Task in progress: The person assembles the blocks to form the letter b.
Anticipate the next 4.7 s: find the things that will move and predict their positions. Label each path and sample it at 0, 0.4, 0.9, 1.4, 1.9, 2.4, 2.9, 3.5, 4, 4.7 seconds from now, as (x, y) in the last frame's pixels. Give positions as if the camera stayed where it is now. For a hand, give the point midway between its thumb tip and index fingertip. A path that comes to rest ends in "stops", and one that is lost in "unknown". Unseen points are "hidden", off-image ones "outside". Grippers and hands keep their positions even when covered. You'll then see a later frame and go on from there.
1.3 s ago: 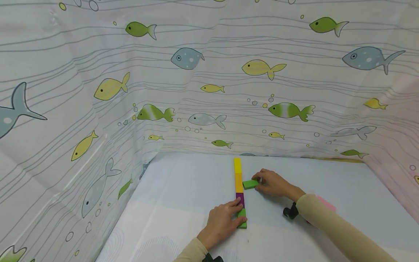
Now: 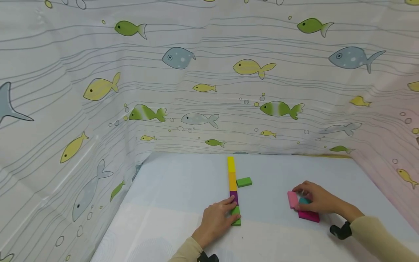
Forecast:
pink block: (293, 199) (288, 198) (277, 194) (268, 189) (262, 184) stops
right hand: (291, 201) (285, 201) (273, 194) (265, 191) (261, 187) (259, 186) (259, 185) (259, 186) (282, 187) (305, 207)

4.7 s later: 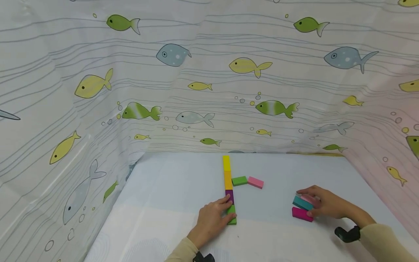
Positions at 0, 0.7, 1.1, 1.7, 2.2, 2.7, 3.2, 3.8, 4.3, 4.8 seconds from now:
teal block: (302, 203) (295, 206) (291, 210) (290, 209) (279, 198) (271, 195) (268, 194) stops
magenta block: (302, 214) (293, 217) (287, 219) (283, 217) stops
pale pink block: (310, 199) (304, 205) (304, 213) (307, 216) stops
right hand: (300, 205) (294, 209) (291, 211) (287, 212) (275, 202) (267, 198) (264, 198) (264, 197) (264, 197) (276, 208)

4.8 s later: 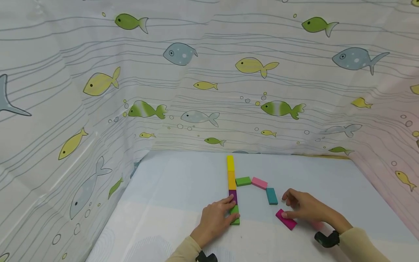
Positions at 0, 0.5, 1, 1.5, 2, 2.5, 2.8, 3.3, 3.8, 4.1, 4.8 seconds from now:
magenta block: (286, 219) (286, 218) (280, 218) (271, 216) (258, 214) (250, 214) stops
right hand: (280, 210) (285, 224) (280, 223) (270, 218) (258, 215) (250, 214) (249, 214) (248, 214) (248, 214) (253, 208) (300, 212)

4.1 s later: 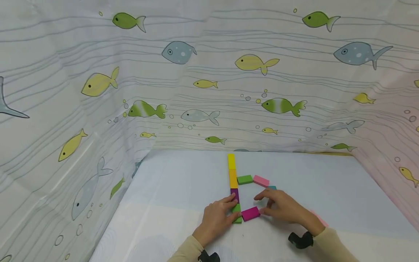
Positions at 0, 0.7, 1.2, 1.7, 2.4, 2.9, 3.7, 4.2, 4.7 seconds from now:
pale pink block: (319, 220) (319, 220) (315, 223) (305, 221) (277, 214) (269, 210) (268, 208) (265, 209) (265, 209)
right hand: (255, 207) (302, 210) (309, 225) (300, 224) (273, 218) (264, 214) (265, 210) (251, 215) (251, 216)

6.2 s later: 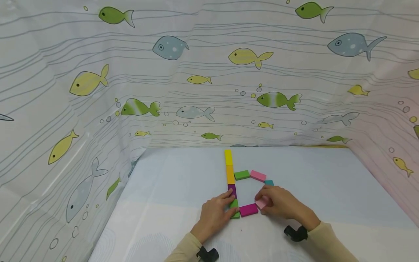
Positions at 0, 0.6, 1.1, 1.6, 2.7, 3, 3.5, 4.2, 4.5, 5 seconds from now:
right hand: (255, 207) (272, 188) (270, 188) (270, 188) (258, 179) (258, 177) (259, 175) (266, 183) stops

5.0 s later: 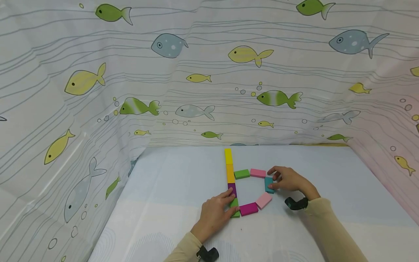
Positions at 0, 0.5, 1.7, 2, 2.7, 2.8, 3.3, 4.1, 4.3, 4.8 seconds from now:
right hand: (265, 183) (264, 183) (240, 174) (240, 173) (252, 173) (251, 173) (252, 173) (262, 174) stops

